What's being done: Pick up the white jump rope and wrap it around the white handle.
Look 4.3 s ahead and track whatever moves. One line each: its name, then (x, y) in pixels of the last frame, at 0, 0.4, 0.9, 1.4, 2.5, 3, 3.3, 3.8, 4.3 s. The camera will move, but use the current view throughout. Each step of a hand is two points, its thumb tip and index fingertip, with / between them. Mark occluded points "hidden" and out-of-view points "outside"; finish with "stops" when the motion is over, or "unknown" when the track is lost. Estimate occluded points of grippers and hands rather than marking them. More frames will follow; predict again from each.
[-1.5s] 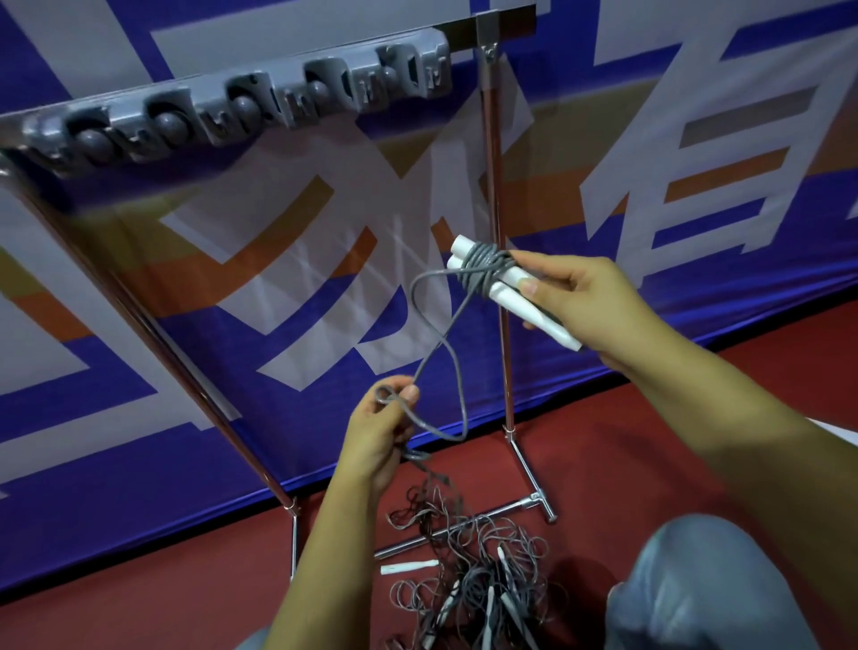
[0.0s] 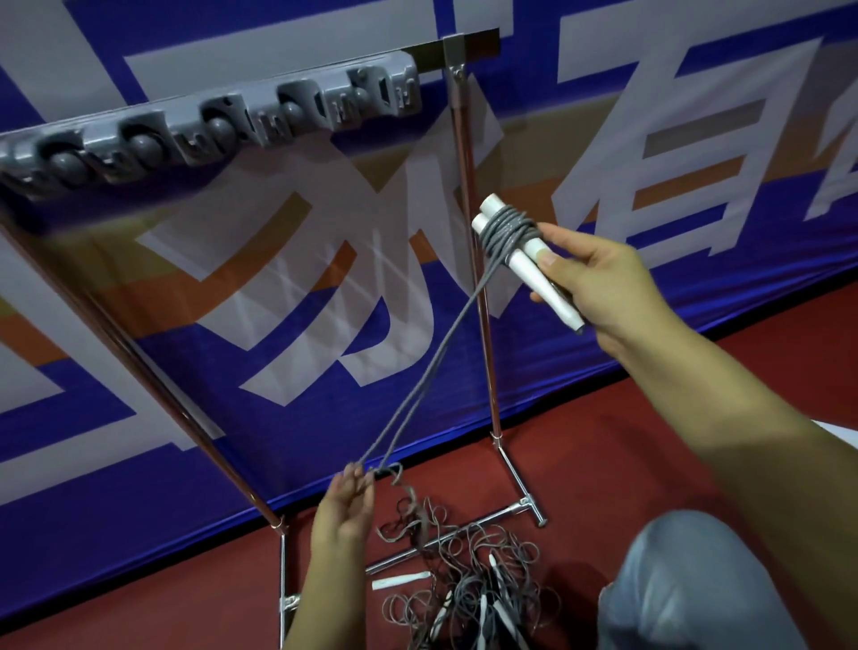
gray jump rope with white handles: (519, 253) (522, 249) (509, 250) (478, 270) (486, 326) (489, 337) (479, 343) (453, 358) (459, 356)
left hand: (357, 480)/(352, 462) (360, 499)/(369, 508) (343, 471)/(367, 484) (412, 518)/(422, 502) (483, 353)/(510, 354) (481, 375)/(507, 378) (485, 394)/(452, 395) (449, 383)/(448, 299) (461, 387)/(447, 337)
right hand: (535, 254)/(527, 228) (537, 250)/(529, 223) (523, 250)/(513, 225) (503, 266)/(487, 237) (513, 333)/(493, 293) (505, 341)/(492, 305) (498, 347)/(487, 310) (479, 364)/(443, 347) (478, 369)/(451, 373)

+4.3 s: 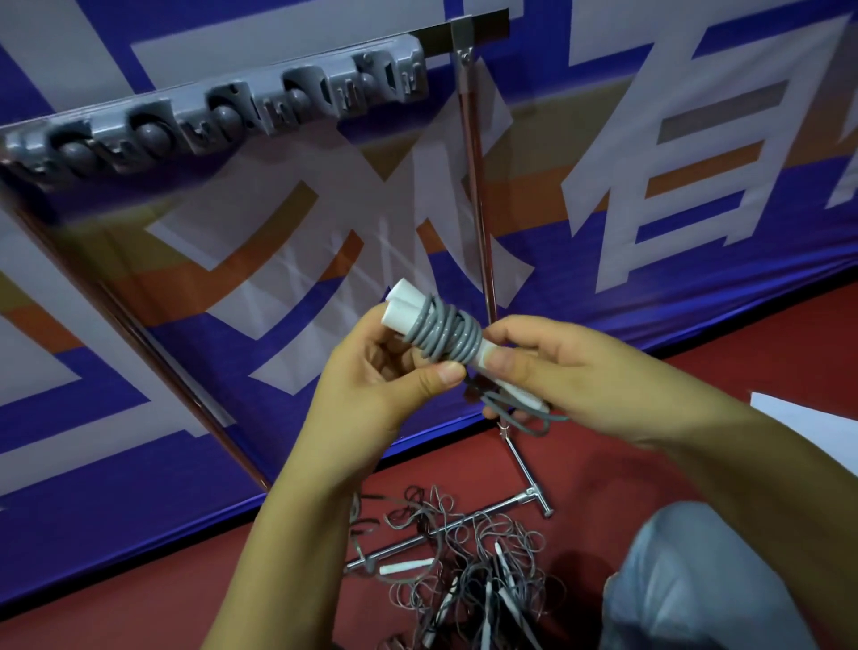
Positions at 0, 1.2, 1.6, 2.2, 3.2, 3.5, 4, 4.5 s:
gray jump rope with white handles: (463, 344) (478, 328) (472, 339) (466, 348) (463, 350) (467, 373) (483, 373) (489, 428)
left hand: (465, 375)/(451, 325) (474, 353)/(443, 320) (483, 376)/(440, 336) (464, 420)/(457, 373) (453, 388)/(455, 335) (461, 411)/(457, 345) (473, 434)/(480, 417) (496, 475)/(530, 452)
right hand: (481, 357)/(455, 361) (491, 379)/(496, 336) (494, 391)/(483, 348) (500, 396)/(479, 365) (488, 401)/(475, 341) (519, 427)/(488, 370) (535, 377)/(495, 380) (567, 432)/(507, 394)

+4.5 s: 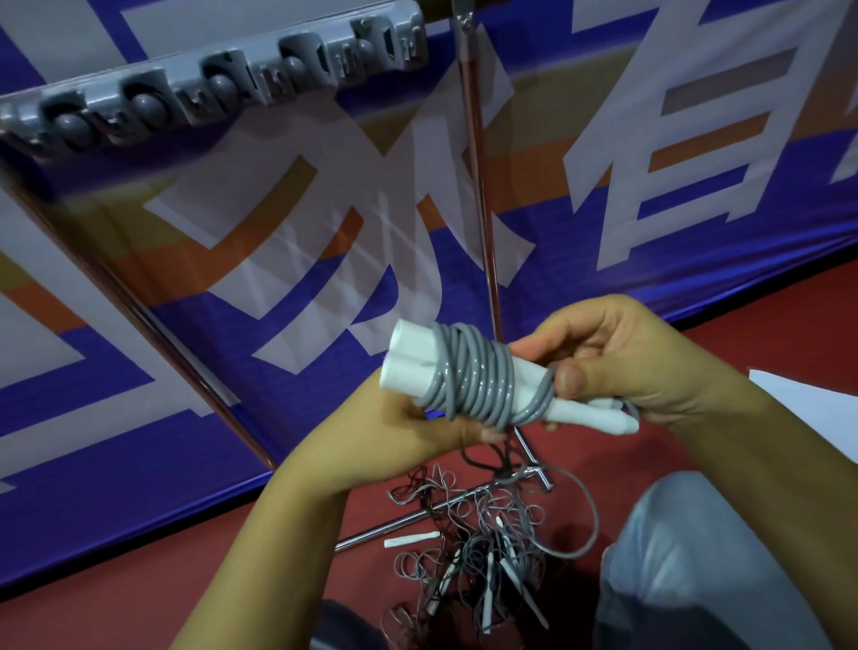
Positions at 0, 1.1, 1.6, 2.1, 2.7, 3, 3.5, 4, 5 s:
gray jump rope with white handles: (493, 385) (532, 501) (494, 361) (486, 320) (482, 341) (495, 327) (497, 333) (528, 473) (480, 396)
left hand: (500, 431)/(533, 407) (491, 399)/(471, 386) (476, 382)/(457, 377) (484, 340)/(529, 372) (471, 377)/(486, 391) (448, 408)/(478, 383) (501, 410)/(438, 406) (487, 433)/(506, 413) (500, 385)/(474, 400)
right hand: (571, 382)/(512, 350) (553, 491)/(523, 473) (501, 371)/(480, 328) (508, 339)/(496, 290) (502, 361)/(503, 311) (532, 344)/(514, 303) (570, 343)/(503, 320) (588, 441)/(514, 419) (485, 407)/(477, 372)

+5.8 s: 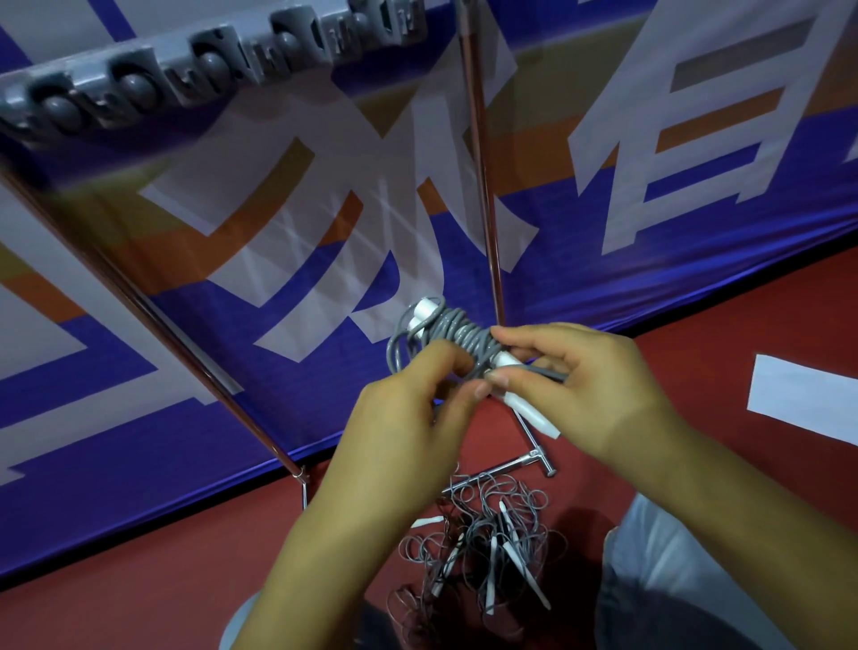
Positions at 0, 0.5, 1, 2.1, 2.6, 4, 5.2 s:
gray jump rope with white handles: (480, 351) (480, 355) (474, 344) (482, 334) (469, 355) (499, 333) (483, 506)
left hand: (492, 380)/(481, 383) (498, 385)/(493, 392) (466, 381)/(444, 395) (459, 414)/(455, 408) (485, 411)/(485, 421) (495, 405)/(520, 410) (475, 391)/(435, 374)
right hand: (487, 376)/(481, 320) (484, 380)/(482, 347) (486, 357)/(493, 325) (519, 346)/(509, 315) (521, 352)/(490, 333) (547, 336)/(517, 322) (504, 496)/(489, 471)

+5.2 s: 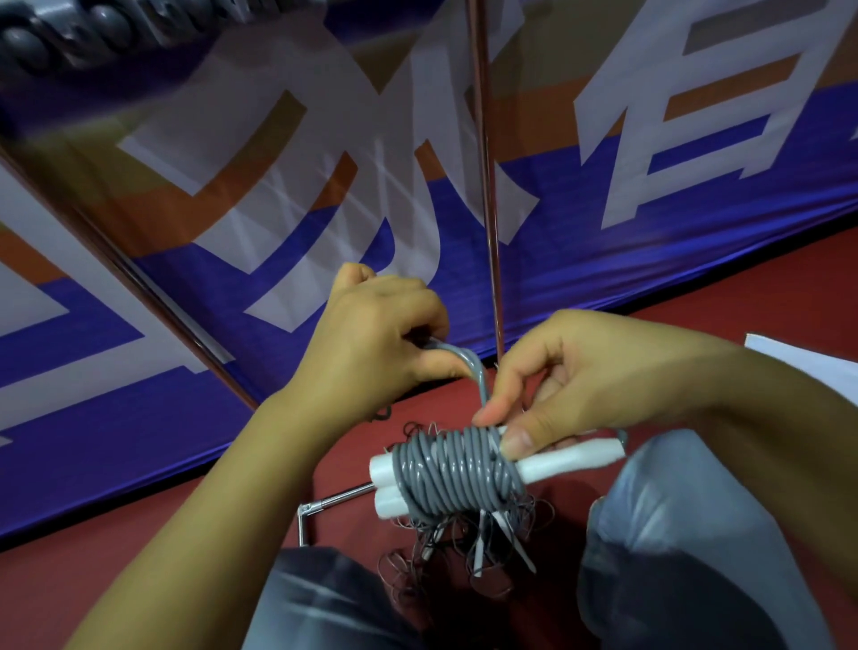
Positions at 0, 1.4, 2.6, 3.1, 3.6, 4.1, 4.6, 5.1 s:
gray jump rope with white handles: (480, 470) (571, 235) (458, 297) (437, 296) (439, 295) (429, 284) (428, 280) (397, 269)
left hand: (473, 356)/(432, 339) (273, 334)/(278, 359) (478, 329)/(463, 331) (435, 313)/(461, 351) (453, 343)/(448, 351) (430, 321)/(432, 341) (463, 308)/(414, 303) (438, 273)/(401, 272)
right hand: (503, 460)/(488, 435) (587, 232)/(599, 210) (480, 319)/(477, 293) (459, 310)/(457, 279) (469, 306)/(471, 274) (464, 295)/(465, 265) (480, 289)/(458, 277) (466, 279)/(446, 302)

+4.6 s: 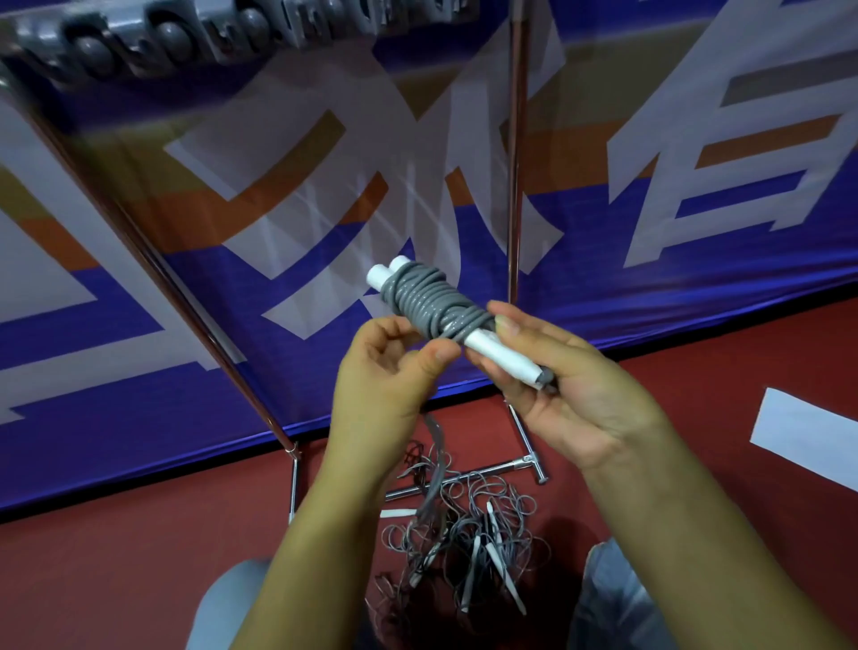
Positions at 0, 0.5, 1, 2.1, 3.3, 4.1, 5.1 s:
gray jump rope with white handles: (449, 314) (419, 300) (462, 307) (433, 323) (415, 337) (425, 340) (421, 330)
left hand: (482, 348)/(432, 333) (460, 310)/(423, 302) (462, 349)/(454, 307) (462, 400)/(452, 392) (463, 368)/(457, 361) (455, 405)/(460, 372) (467, 390)/(460, 318)
right hand: (500, 329)/(479, 314) (487, 317)/(464, 336) (486, 341)/(499, 332) (487, 352)/(482, 348) (462, 365)/(462, 347) (473, 353)/(468, 339) (488, 347)/(472, 357)

